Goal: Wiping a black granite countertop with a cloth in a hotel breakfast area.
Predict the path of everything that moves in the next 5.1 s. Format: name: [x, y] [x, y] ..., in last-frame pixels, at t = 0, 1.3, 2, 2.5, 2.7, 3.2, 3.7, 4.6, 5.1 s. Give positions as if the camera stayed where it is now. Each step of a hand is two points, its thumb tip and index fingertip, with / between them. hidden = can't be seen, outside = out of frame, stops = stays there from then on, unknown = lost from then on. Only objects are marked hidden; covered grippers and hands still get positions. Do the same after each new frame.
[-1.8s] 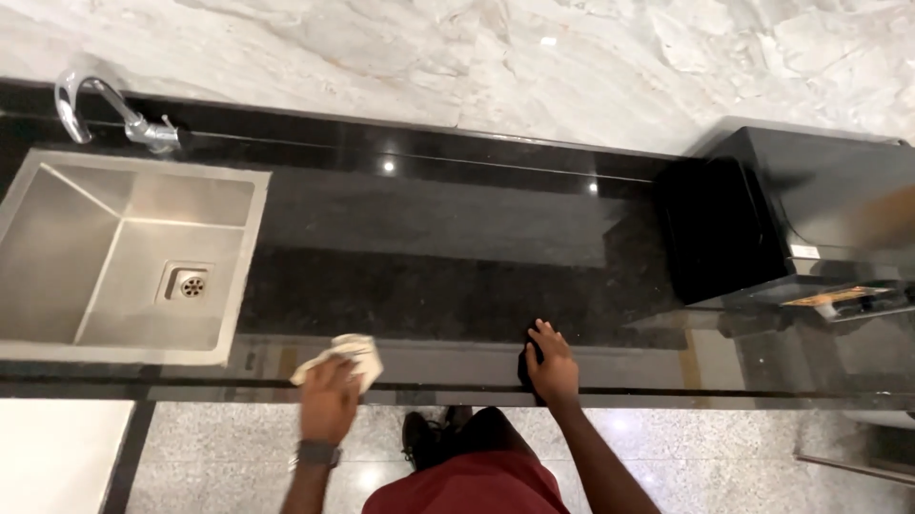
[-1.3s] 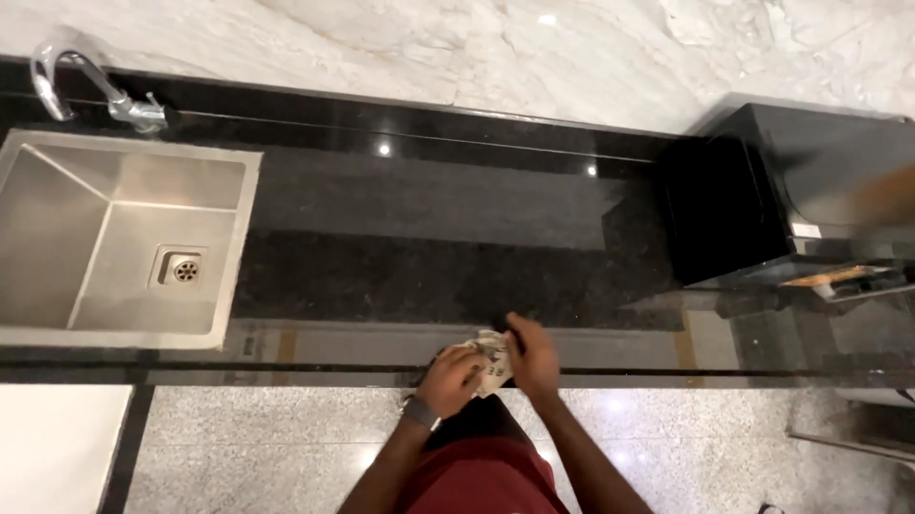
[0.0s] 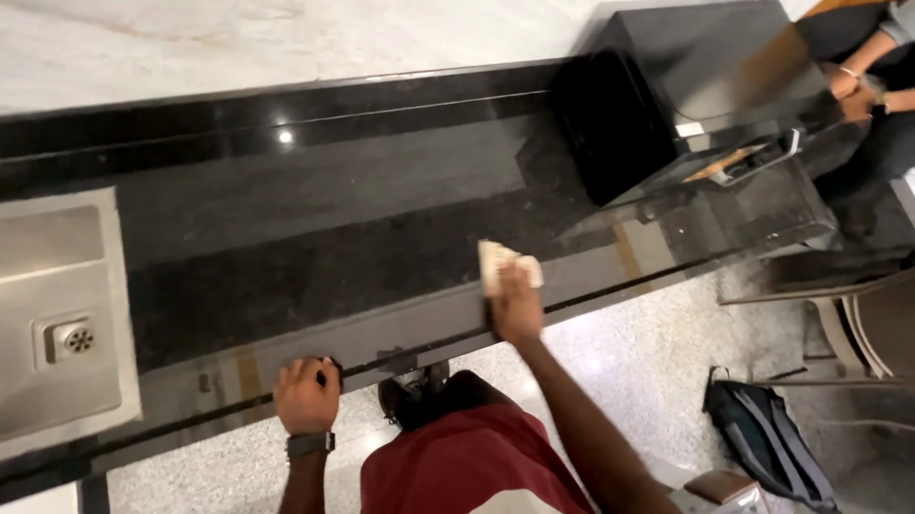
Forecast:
cream patterned cloth: [508, 270] [254, 367] [491, 303] [537, 228] [462, 260] [551, 262] [470, 313] [559, 292] [565, 237]
left hand: [329, 359]/[325, 368] [294, 371]/[252, 356] [454, 328]/[441, 302] [452, 332]/[441, 306] [451, 331]/[435, 298] [449, 329]/[442, 299] [463, 331]/[453, 304] [504, 305]/[500, 286] [522, 320]/[508, 288]
right hand: [491, 294]/[503, 266] [543, 303]/[530, 287] [479, 331]/[472, 308] [509, 249]/[522, 222] [454, 292]/[454, 260] [539, 279]/[535, 260] [481, 326]/[464, 318] [565, 306]/[559, 289] [544, 264]/[552, 230]

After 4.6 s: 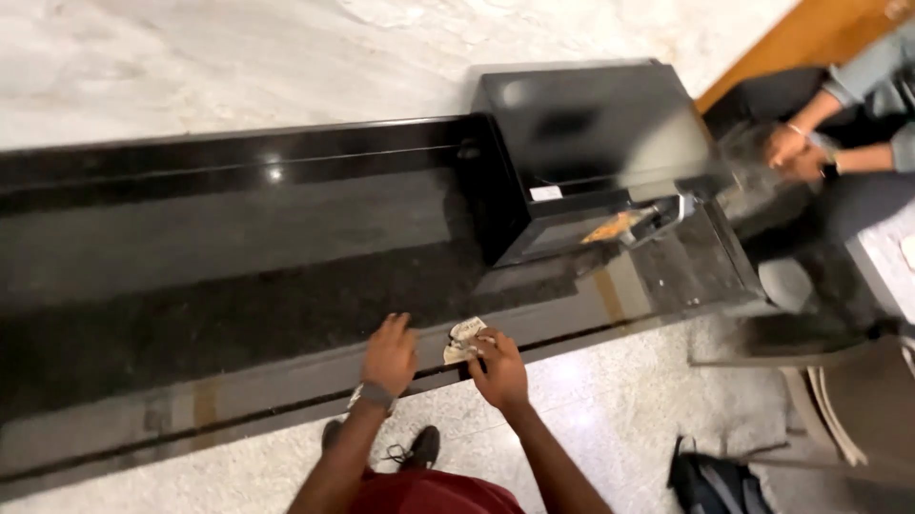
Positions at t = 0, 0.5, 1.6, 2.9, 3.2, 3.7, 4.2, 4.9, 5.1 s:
cream patterned cloth: [466, 341] [476, 284] [416, 322] [441, 296] [482, 338] [503, 305] [493, 319] [457, 323] [446, 329]
left hand: [413, 350]/[412, 331] [426, 368]/[411, 334] [420, 372]/[404, 333] [448, 310]/[439, 278] [478, 357]/[477, 328] [461, 349]/[446, 315] [465, 347]/[450, 313] [459, 346]/[450, 322] [463, 336]/[448, 325]
right hand: [472, 357]/[467, 338] [453, 311]/[463, 276] [417, 341]/[411, 309] [471, 359]/[470, 333] [487, 372]/[481, 343] [501, 328]/[500, 295] [503, 342]/[484, 316] [483, 343]/[467, 329] [520, 337]/[515, 316]

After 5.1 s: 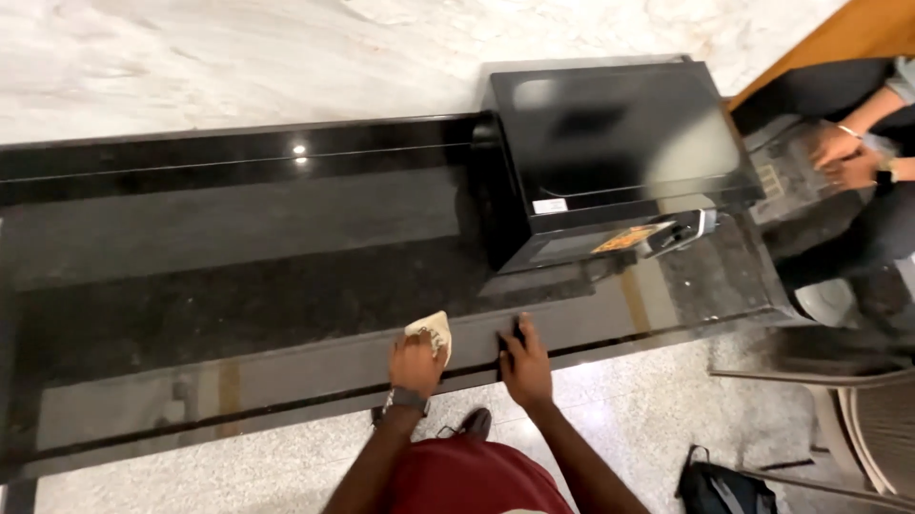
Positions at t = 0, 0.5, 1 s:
cream patterned cloth: [429, 340] [481, 352] [522, 302]
left hand: [446, 348]/[431, 336] [457, 369]/[447, 343] [438, 370]/[425, 331]
right hand: [502, 354]/[498, 333] [467, 369]/[473, 344] [483, 308]/[505, 282]

